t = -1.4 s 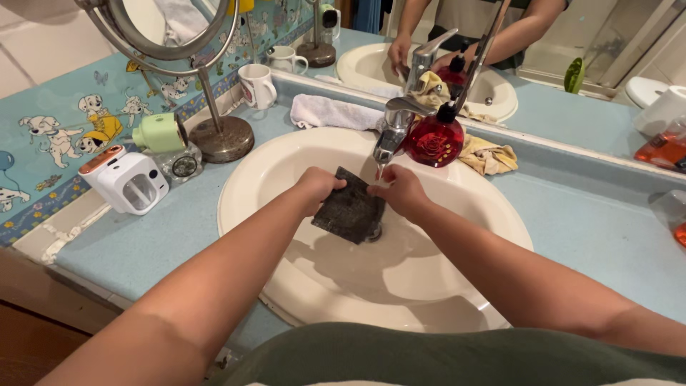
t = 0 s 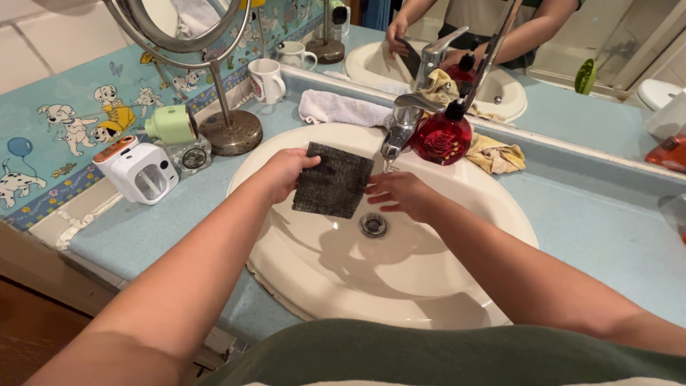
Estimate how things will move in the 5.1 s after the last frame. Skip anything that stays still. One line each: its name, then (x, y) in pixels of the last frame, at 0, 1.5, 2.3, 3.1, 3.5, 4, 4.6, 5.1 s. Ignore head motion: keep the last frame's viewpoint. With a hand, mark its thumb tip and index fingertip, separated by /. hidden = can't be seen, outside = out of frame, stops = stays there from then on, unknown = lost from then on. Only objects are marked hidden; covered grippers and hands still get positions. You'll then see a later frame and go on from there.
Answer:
black square filter pad: (332, 181) (338, 162) (347, 162) (401, 231) (407, 236) (384, 200) (367, 216) (367, 204)
left hand: (320, 157)/(326, 157) (324, 149)/(323, 139) (332, 147)/(332, 137) (333, 204)/(329, 188) (324, 179)/(331, 170) (367, 179)/(364, 168) (345, 184)/(344, 183) (342, 185)/(339, 179)
right hand: (375, 187)/(369, 182) (443, 117)/(438, 138) (460, 168)/(440, 181) (414, 210)/(397, 204) (424, 213)/(413, 211) (407, 193)/(409, 185) (397, 197)/(394, 190) (398, 192)/(395, 185)

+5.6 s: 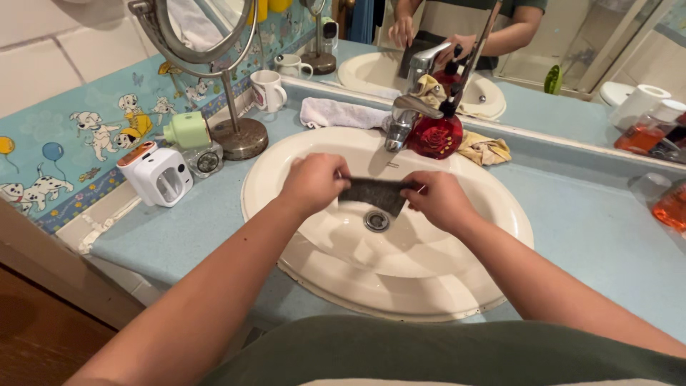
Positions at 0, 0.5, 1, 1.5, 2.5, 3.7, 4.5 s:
black square filter pad: (374, 195) (380, 200) (366, 193) (375, 204) (397, 224) (451, 187) (396, 176)
left hand: (346, 193)/(344, 184) (350, 171)/(348, 153) (315, 162)/(317, 153) (333, 161)/(332, 160) (354, 185)/(357, 178) (434, 169)/(437, 155) (374, 165)/(380, 155)
right hand: (403, 201)/(401, 198) (397, 190)/(398, 187) (375, 206)/(361, 196) (391, 199)/(386, 193) (425, 206)/(421, 202) (496, 236)/(507, 206) (573, 289)/(581, 260)

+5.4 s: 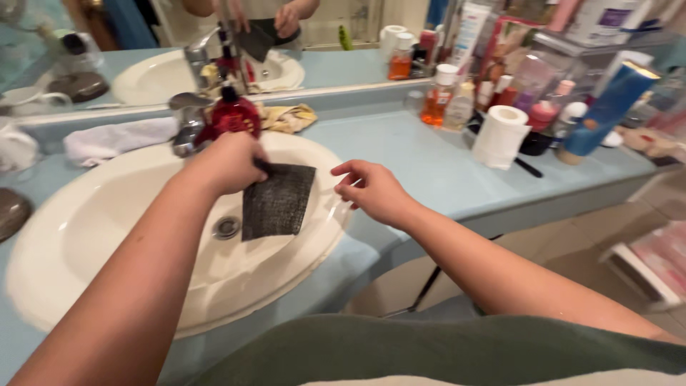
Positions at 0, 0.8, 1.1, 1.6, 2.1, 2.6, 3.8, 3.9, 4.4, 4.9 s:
black square filter pad: (278, 200) (292, 193) (364, 193) (590, 228) outside outside outside outside outside outside
left hand: (258, 174)/(263, 161) (267, 174)/(265, 174) (348, 166)/(350, 170) (581, 196)/(582, 197) outside outside outside outside outside outside
right hand: (337, 188)/(332, 175) (319, 178)/(320, 183) (394, 187)/(391, 190) (647, 244)/(640, 242) outside outside outside outside outside outside

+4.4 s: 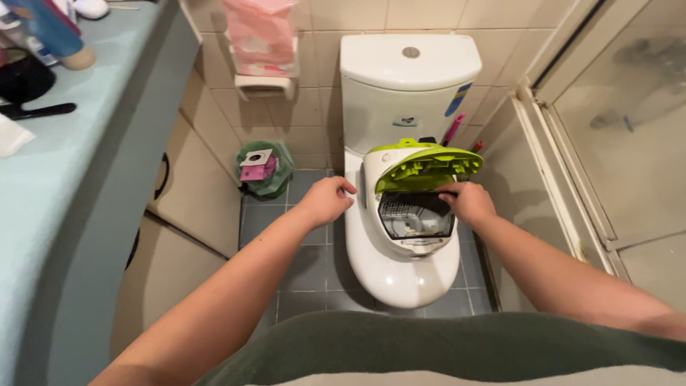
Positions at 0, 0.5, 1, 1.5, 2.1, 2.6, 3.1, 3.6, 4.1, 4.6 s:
black square filter pad: (424, 203) (409, 210) (405, 200) (408, 185) (407, 179) (408, 178) (408, 178) (407, 175) stops
left hand: (350, 203)/(351, 193) (368, 216)/(372, 211) (391, 203)/(388, 186) (390, 178)/(390, 174) (387, 170)/(388, 167) (386, 168)/(386, 169) (384, 170)/(384, 171) (379, 165)/(379, 163) (384, 164)/(381, 161) (383, 167)/(383, 142)
right hand: (441, 197)/(440, 191) (424, 205)/(420, 198) (419, 192)/(419, 185) (426, 175)/(427, 169) (429, 173)/(432, 162) (430, 171)/(439, 163) (430, 171)/(433, 164) (428, 167)/(435, 162) (432, 161)/(442, 161) (432, 162)/(443, 159)

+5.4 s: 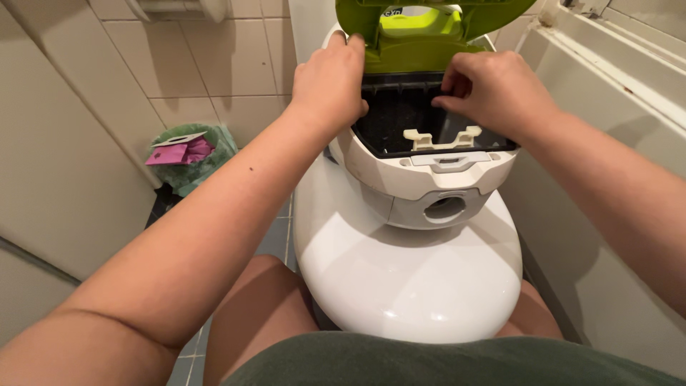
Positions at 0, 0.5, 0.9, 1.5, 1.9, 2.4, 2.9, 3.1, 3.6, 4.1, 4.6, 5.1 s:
black square filter pad: (401, 114) (401, 112) (404, 112) (406, 115) (405, 116) (397, 119) (390, 108) (388, 106) (388, 105) (391, 112) stops
left hand: (361, 110)/(354, 54) (356, 109)/(359, 51) (357, 104)/(360, 50) (353, 98)/(364, 56) (353, 96)/(363, 72) (354, 98)/(364, 77) (359, 102)/(364, 77) (359, 106)/(364, 79) (358, 100)/(367, 76) (354, 99)/(364, 77) stops
right hand: (439, 105)/(452, 87) (437, 103)/(458, 88) (446, 104)/(462, 90) (451, 100)/(470, 68) (443, 99)/(472, 58) (435, 128)/(419, 114) (391, 150)/(379, 148) (385, 146)/(376, 147) (388, 158)/(388, 174) (397, 166)/(376, 177) (402, 170)/(379, 178) (406, 170)/(383, 159)

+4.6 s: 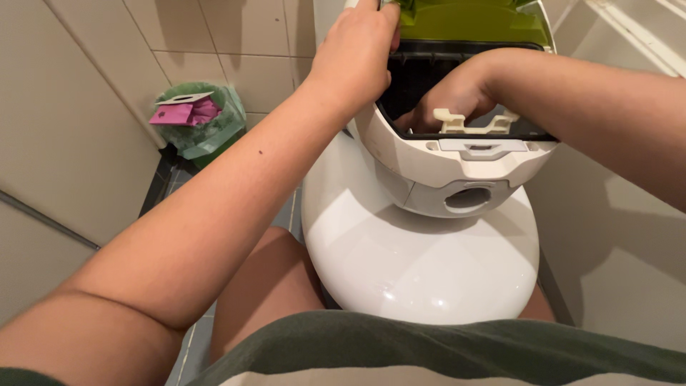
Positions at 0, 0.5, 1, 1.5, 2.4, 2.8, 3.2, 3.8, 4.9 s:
black square filter pad: (413, 84) (413, 83) (420, 84) (426, 87) (434, 87) stops
left hand: (371, 66)/(384, 43) (369, 66)/(384, 39) (371, 63)/(386, 44) (373, 58)/(391, 39) (374, 52)/(391, 39) (378, 52)/(394, 36) (382, 48)/(394, 35) (380, 60)/(393, 43) (386, 66)/(396, 39)
right hand: (418, 148)/(392, 155) (421, 149)/(398, 134) (431, 155)/(402, 132) (455, 143)/(422, 135) (482, 132)/(478, 142) (481, 126)/(480, 128) (489, 109)/(493, 115) (476, 98)/(486, 107) (464, 92)/(482, 100)

